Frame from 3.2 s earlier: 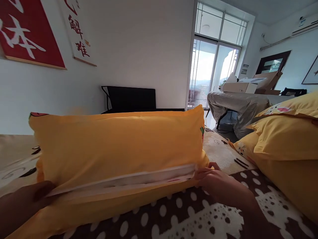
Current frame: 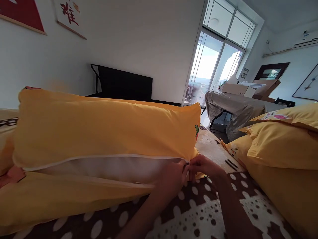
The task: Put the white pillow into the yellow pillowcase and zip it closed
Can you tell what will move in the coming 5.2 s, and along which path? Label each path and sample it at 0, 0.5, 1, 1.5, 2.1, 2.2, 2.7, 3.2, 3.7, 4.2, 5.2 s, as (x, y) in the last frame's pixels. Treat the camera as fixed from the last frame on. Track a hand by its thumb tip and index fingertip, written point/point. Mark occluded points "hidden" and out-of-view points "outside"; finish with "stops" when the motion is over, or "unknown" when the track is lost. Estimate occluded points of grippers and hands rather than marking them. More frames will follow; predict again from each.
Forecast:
left hand: (189, 168)/(186, 172) (185, 170)/(185, 170) (182, 171)/(185, 169) (183, 170)/(184, 169) (186, 172)/(186, 173) (186, 172)/(186, 174) (186, 168)/(186, 170) (181, 167)/(182, 170) (184, 165)/(184, 166) (171, 164)/(172, 172) (168, 166)/(169, 167)
right hand: (188, 169)/(190, 175) (189, 171)/(190, 176) (191, 172)/(190, 177) (193, 172)/(191, 178) (191, 171)/(194, 178) (192, 168)/(194, 172) (190, 166)/(190, 169) (193, 165)/(197, 168) (191, 164)/(197, 167) (190, 163)/(192, 167) (176, 168)/(173, 166)

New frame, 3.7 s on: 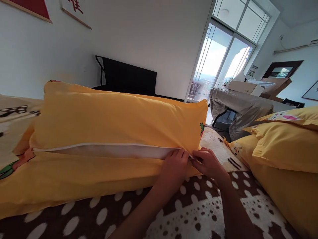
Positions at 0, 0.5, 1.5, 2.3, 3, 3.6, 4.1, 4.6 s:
yellow pillowcase with white pillow: (117, 142) (117, 142) (111, 141) (112, 141) (114, 142) (122, 145) (116, 147) (120, 145)
left hand: (187, 161)/(187, 162) (175, 159)/(176, 166) (172, 160)/(173, 162) (159, 162)/(155, 170) (161, 164)/(158, 172) (133, 180)/(139, 180) (130, 184)/(137, 185) (126, 177)/(128, 178)
right hand: (194, 160)/(201, 163) (194, 159)/(196, 163) (180, 162)/(177, 160) (178, 161)/(172, 161) (166, 170)/(164, 171) (167, 174)/(159, 174) (145, 175)/(142, 179) (141, 172)/(138, 176)

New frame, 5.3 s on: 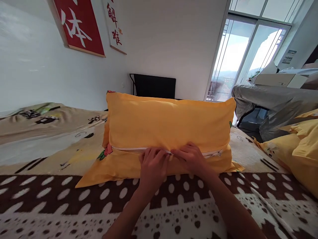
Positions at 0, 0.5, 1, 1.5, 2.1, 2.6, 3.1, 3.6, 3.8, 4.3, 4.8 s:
yellow pillowcase with white pillow: (166, 136) (167, 137) (166, 138) (168, 138) (168, 139) (170, 137) (171, 137) stops
left hand: (167, 155)/(166, 156) (156, 154)/(155, 157) (154, 157)/(153, 161) (150, 154)/(149, 156) (143, 155)/(143, 157) (136, 154)/(136, 157) (125, 155)/(125, 159) (119, 155)/(118, 157) (115, 154)/(114, 157) (115, 154)/(113, 157) (110, 154)/(108, 159)
right hand: (178, 153)/(172, 153) (180, 154)/(170, 151) (158, 153)/(157, 157) (157, 152)/(153, 154) (158, 151)/(155, 154) (148, 156)/(147, 154) (149, 155)/(147, 153) (148, 155)/(147, 153) (148, 155)/(148, 153) (148, 155)/(148, 153) (146, 158)/(146, 157)

